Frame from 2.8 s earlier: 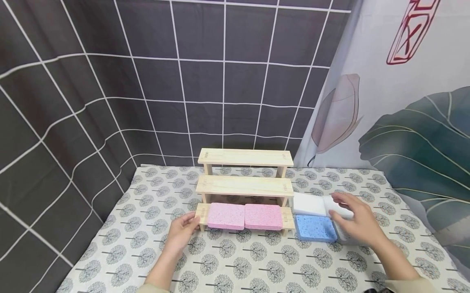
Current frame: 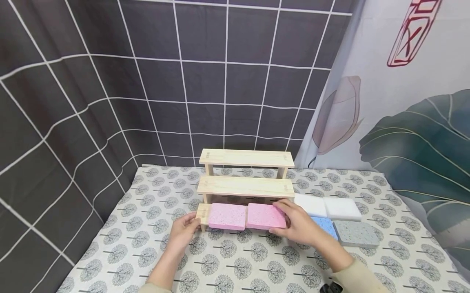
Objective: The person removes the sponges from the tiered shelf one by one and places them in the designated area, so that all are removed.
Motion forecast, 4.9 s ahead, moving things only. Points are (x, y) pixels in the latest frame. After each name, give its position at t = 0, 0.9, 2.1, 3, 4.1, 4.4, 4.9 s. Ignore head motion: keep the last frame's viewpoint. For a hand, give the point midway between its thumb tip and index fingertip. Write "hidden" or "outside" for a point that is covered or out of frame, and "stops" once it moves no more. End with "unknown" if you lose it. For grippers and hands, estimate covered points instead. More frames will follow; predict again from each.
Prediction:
deep pink sponge: (266, 216) (292, 224) (321, 251) (323, 258) (316, 257) stops
right hand: (275, 217) (299, 226) (330, 254) (328, 254) (288, 217) (278, 211) (267, 208)

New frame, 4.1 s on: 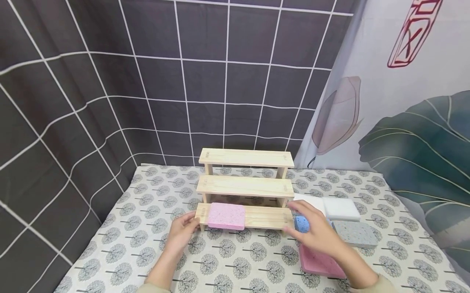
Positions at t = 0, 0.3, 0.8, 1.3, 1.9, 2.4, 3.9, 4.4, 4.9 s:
light pink sponge: (226, 216) (226, 216) (226, 216) (226, 216) (226, 216) (227, 215) (247, 218) (258, 220) (272, 223)
right hand: (288, 217) (277, 212) (267, 208) (256, 210) (245, 214) (236, 216) (255, 220) (266, 222) (279, 223)

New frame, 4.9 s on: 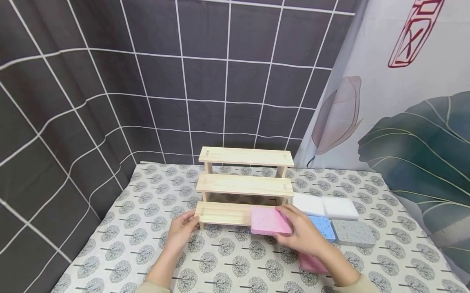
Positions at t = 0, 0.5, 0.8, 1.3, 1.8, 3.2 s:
light pink sponge: (271, 221) (284, 225) (291, 228) (305, 234) (321, 240) (364, 260)
right hand: (279, 222) (292, 226) (298, 229) (313, 237) (328, 244) (372, 266)

